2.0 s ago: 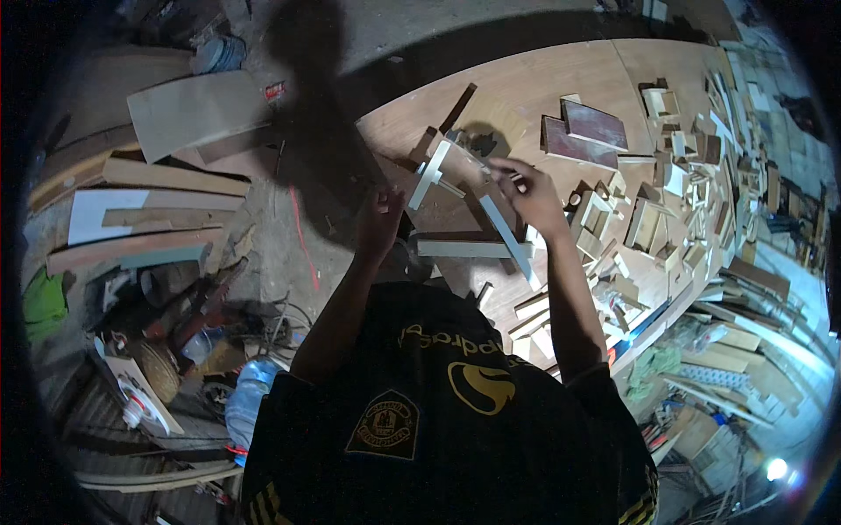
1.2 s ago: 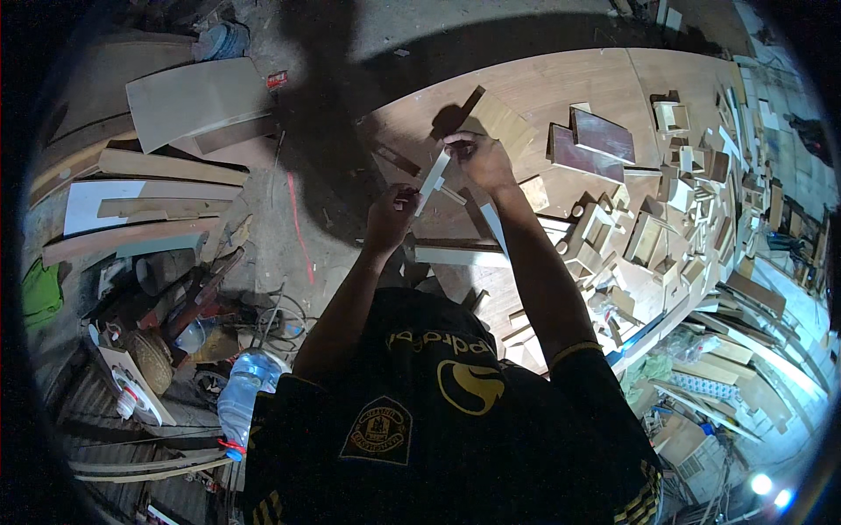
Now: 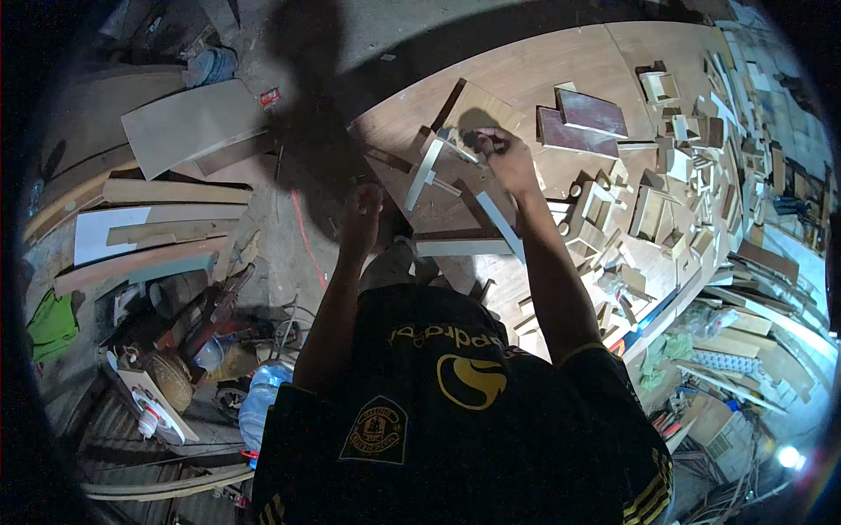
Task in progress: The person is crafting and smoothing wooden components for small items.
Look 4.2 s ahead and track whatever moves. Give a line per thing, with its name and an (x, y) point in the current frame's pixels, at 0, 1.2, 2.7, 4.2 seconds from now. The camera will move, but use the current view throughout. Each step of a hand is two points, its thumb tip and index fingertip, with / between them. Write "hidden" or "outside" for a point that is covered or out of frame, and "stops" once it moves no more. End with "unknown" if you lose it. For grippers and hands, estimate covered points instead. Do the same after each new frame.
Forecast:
left hand: (379, 192)/(378, 193) (422, 192)/(409, 182) (378, 208)/(368, 198) (481, 430)/(479, 424)
right hand: (481, 141)/(478, 133) (440, 187)/(438, 167) (489, 254)/(492, 236) (467, 452)/(467, 446)

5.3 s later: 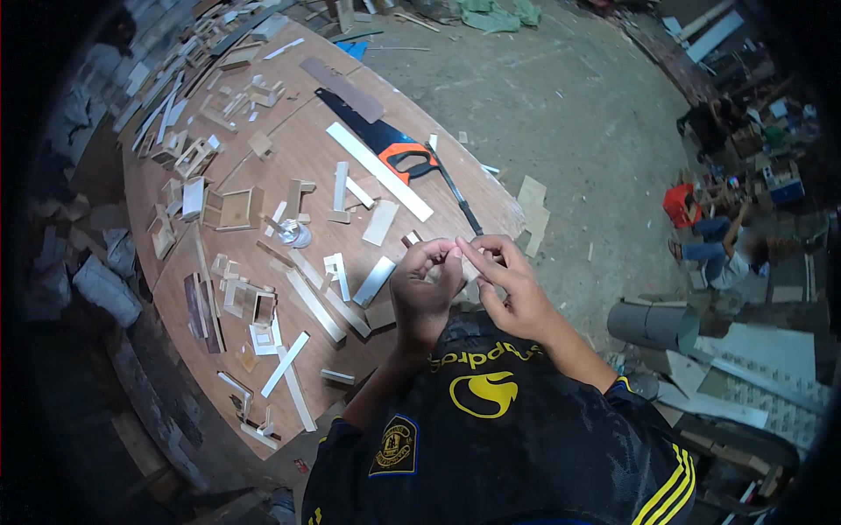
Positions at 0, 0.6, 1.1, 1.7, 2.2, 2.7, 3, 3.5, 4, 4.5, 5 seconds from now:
left hand: (456, 256)/(453, 249) (393, 252)/(401, 253) (467, 242)/(466, 230) (581, 252)/(580, 244) (577, 292)/(572, 285) (530, 296)/(529, 295) (520, 274)/(517, 270) (469, 280)/(461, 275) (450, 294)/(440, 293) (454, 276)/(458, 276) (457, 299)/(462, 297)
right hand: (488, 282)/(461, 244) (444, 280)/(399, 256) (520, 252)/(498, 234) (589, 250)/(592, 240) (587, 283)/(589, 278) (563, 274)/(555, 272) (540, 250)/(536, 259) (478, 262)/(472, 271) (460, 286)/(448, 293) (483, 230)/(473, 236) (501, 229)/(492, 234)

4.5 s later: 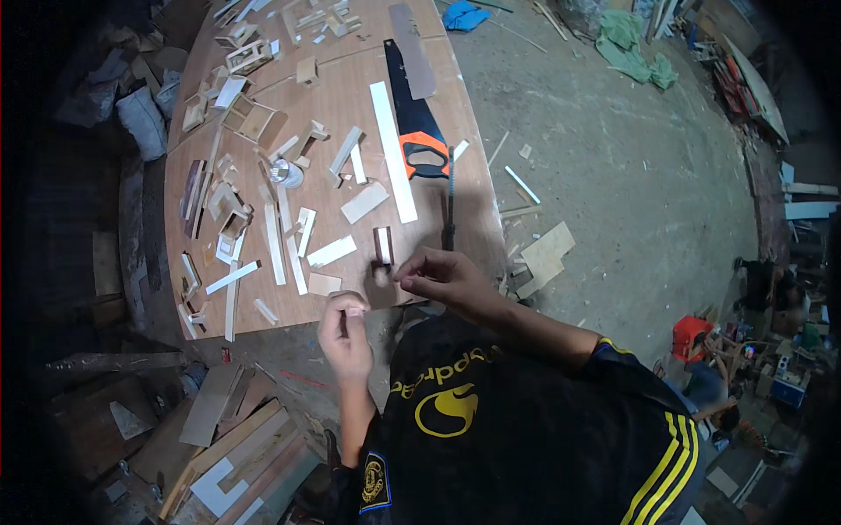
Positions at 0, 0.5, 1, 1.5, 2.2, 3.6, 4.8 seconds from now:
rectangular plywood block: (364, 201) (364, 201) (364, 201) (364, 201) (364, 201) (364, 201) (370, 229)
left hand: (357, 304)/(361, 306) (365, 319)/(371, 319) (360, 344)/(365, 344) (334, 299)/(334, 297) (345, 295)/(340, 268) (381, 233)/(381, 223) (362, 225)/(374, 218)
right hand: (406, 280)/(398, 278) (438, 284)/(429, 284) (431, 276)/(435, 282) (429, 283)/(431, 279) (401, 297)/(411, 303) (430, 291)/(431, 293) (489, 259)/(494, 260)

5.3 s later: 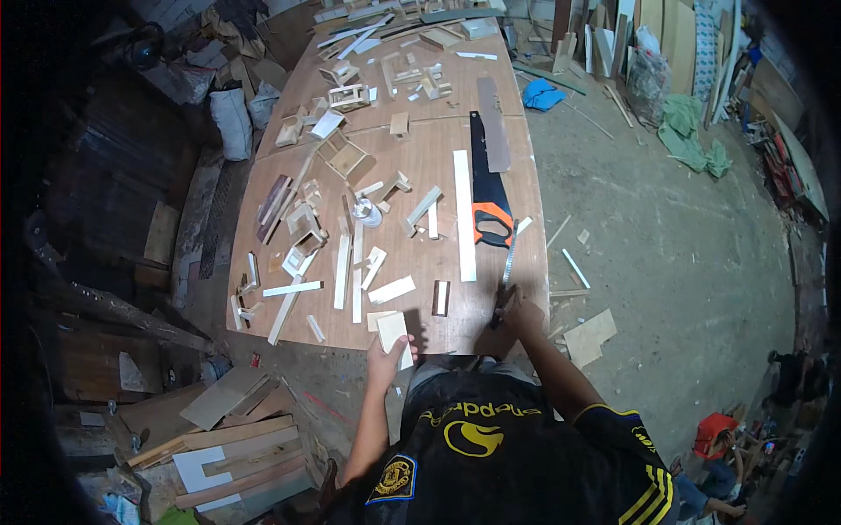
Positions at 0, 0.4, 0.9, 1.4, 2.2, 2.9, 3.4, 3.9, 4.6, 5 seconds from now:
rectangular plywood block: (394, 337) (363, 351) (368, 354) (425, 399) (538, 429) (549, 398) (563, 308) (549, 257) (535, 262) (546, 282)
hacksaw blade with black handle: (507, 273) (511, 281) (505, 344) (432, 385) (577, 413) (613, 404) (554, 309) (603, 287) (551, 236) (563, 237)
left hand: (404, 337)/(403, 332) (369, 347)/(373, 342) (365, 337)/(381, 332) (418, 370)/(440, 377) (534, 400)/(537, 405) (544, 380)/(552, 377) (536, 284)/(565, 300) (549, 276)/(552, 263) (534, 274)/(542, 247) (535, 284)/(551, 261)
right hand: (498, 313)/(520, 284) (497, 323)/(522, 299) (475, 396)/(484, 373) (467, 427)/(475, 405) (586, 443)/(594, 426) (603, 404)/(603, 391) (589, 354)/(597, 335) (598, 318)/(603, 285) (593, 324)/(591, 282) (597, 328)/(593, 293)

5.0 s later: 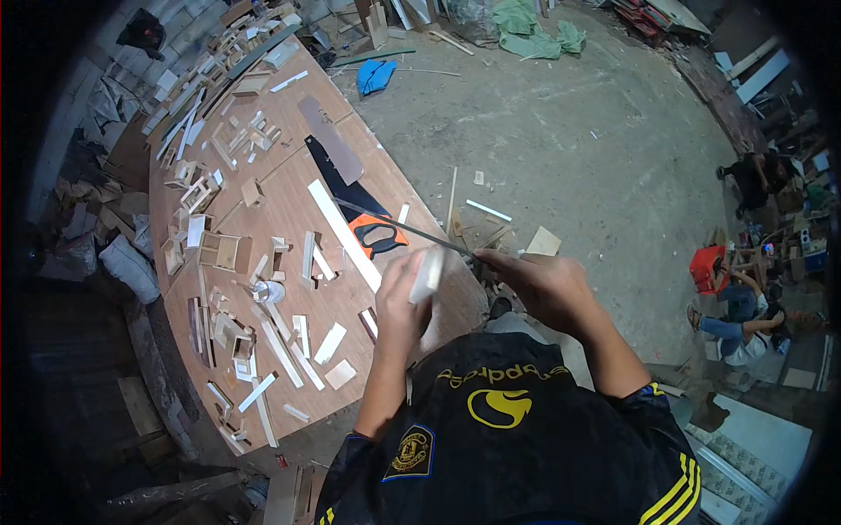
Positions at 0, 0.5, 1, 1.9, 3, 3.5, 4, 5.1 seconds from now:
rectangular plywood block: (427, 276) (425, 319) (482, 417) (384, 495) (413, 488) (467, 459) (502, 417) (511, 412)
hacksaw blade with black handle: (410, 230) (436, 256) (465, 370) (348, 476) (468, 405) (523, 343) (560, 295) (488, 431)
left hand: (425, 278)/(424, 250) (455, 330)/(415, 305) (472, 412)/(465, 394) (382, 498)/(371, 474) (444, 497)/(410, 469) (501, 462)/(462, 437) (538, 413)/(497, 394) (547, 418)/(508, 387)
right hand: (508, 284)/(481, 256) (535, 319)/(509, 295) (539, 409)/(520, 388) (431, 494)/(403, 484) (440, 462)/(463, 414) (485, 420)/(509, 370) (531, 381)/(551, 325) (575, 421)/(563, 418)

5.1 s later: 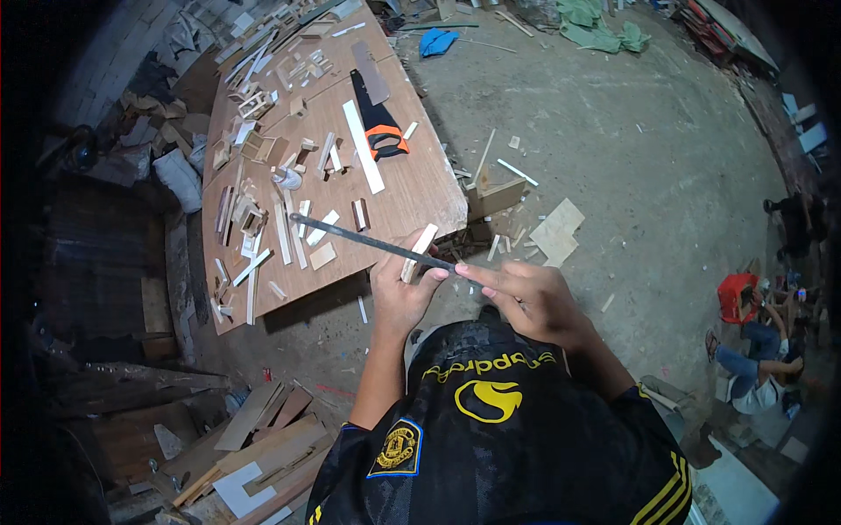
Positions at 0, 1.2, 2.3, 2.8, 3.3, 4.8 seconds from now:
rectangular plywood block: (418, 253) (392, 218) (338, 195) (349, 192) (355, 189) (447, 183)
hacksaw blade with black handle: (378, 244) (361, 196) (293, 174) (328, 180) (412, 119) (492, 189)
left hand: (453, 270)/(426, 234) (409, 239)/(395, 210) (350, 209)/(344, 188) (352, 203)/(349, 190) (354, 180)/(351, 179) (450, 185)/(443, 168)
right hand: (490, 295)/(464, 266) (442, 238)/(416, 214) (334, 192)/(326, 181) (361, 197)/(355, 187) (458, 156)/(450, 145) (512, 238)/(513, 216)

